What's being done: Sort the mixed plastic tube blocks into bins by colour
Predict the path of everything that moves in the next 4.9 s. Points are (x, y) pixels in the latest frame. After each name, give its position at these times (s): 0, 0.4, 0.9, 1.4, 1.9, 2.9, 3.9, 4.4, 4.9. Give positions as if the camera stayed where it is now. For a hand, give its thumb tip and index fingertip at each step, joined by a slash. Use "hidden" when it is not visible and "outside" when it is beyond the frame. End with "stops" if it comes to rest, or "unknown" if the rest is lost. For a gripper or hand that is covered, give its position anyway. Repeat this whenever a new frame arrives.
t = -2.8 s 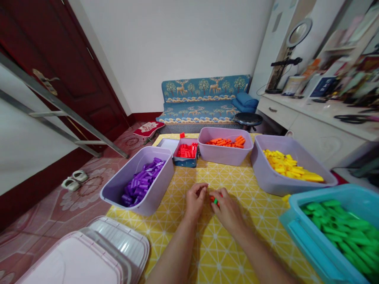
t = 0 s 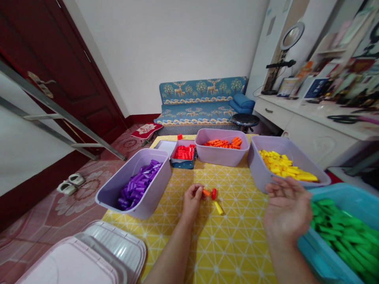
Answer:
yellow tube block: (219, 207) (220, 208) (224, 203) hidden hidden hidden hidden hidden hidden
orange tube block: (206, 192) (208, 197) hidden hidden hidden (205, 193) (211, 198) (214, 201) (214, 201)
red tube block: (214, 193) (214, 193) (214, 191) (208, 189) (207, 191) (211, 190) (213, 192) (195, 170) hidden
left hand: (204, 186)/(204, 188) (205, 190)/(208, 190) (217, 203)/(224, 198) (207, 189)/(211, 189) (207, 187)/(208, 190) (212, 194)/(212, 191) (215, 194)/(219, 198) (199, 167)/(204, 173) (189, 153)/(195, 157)
right hand: (301, 191)/(283, 180) (219, 212)/(217, 207) (227, 205)/(224, 202) (252, 170)/(249, 168) (208, 193)/(207, 191) (216, 191)/(214, 190) (221, 191)/(208, 195) stops

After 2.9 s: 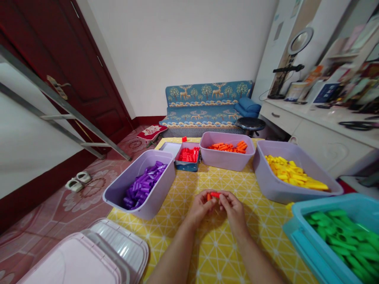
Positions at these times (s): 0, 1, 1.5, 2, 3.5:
orange tube block: (209, 197) (215, 203) (218, 205) (218, 205) hidden
red tube block: (215, 194) (217, 196) (200, 173) hidden hidden
left hand: (216, 199)/(216, 195) (219, 198)/(223, 202) (204, 171)/(208, 176) (194, 156)/(199, 160) (213, 188)/(216, 194)

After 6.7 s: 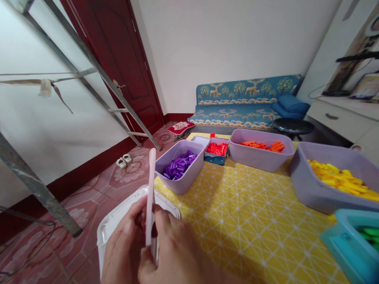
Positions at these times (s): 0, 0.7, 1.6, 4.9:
pink lid with curved line: (151, 201) (180, 158) stops
clear lid with blue handle: (121, 225) (121, 225) (121, 225) outside
right hand: (151, 251)/(146, 224) (193, 162)/(194, 161) (190, 162)/(192, 169) outside

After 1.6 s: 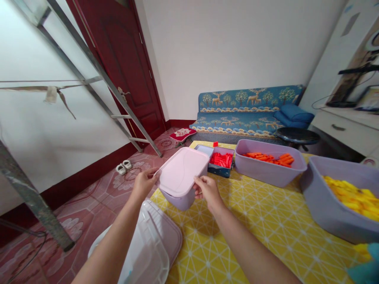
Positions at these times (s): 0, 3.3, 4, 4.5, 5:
clear lid with blue handle: (135, 251) outside outside outside outside
left hand: (162, 173)/(160, 171) outside outside outside/(373, 278) (249, 252)/(246, 257)
right hand: (194, 176)/(196, 184) outside unknown

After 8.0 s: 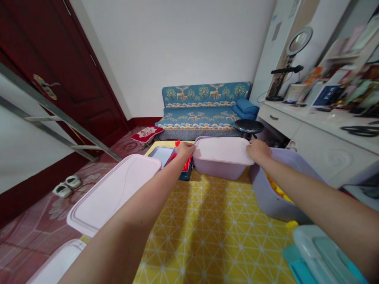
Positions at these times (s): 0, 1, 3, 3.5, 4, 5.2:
pink plastic lid: (58, 263) (58, 263) (58, 263) outside outside (312, 171)
left hand: (195, 147)/(195, 147) (194, 147)/(194, 145) (204, 179)/(207, 157) (200, 176)/(203, 156) (205, 179)/(207, 157) (286, 169)/(283, 166)

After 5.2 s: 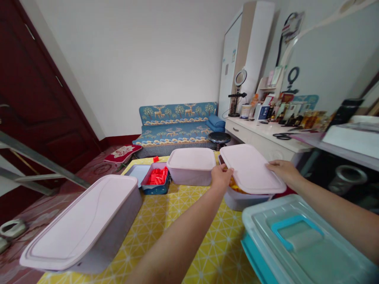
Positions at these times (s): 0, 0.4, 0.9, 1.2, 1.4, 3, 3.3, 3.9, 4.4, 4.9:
pink plastic lid: (251, 168) (247, 175) (247, 173) (246, 173) (246, 174) (241, 174) (240, 174) (237, 177) stops
left hand: (235, 168)/(234, 167) (229, 172)/(229, 174) (227, 171)/(224, 168) (228, 172)/(225, 170) (230, 175)/(223, 171) (228, 175)/(223, 176) stops
right hand: (265, 166)/(265, 167) (261, 172)/(263, 176) stops

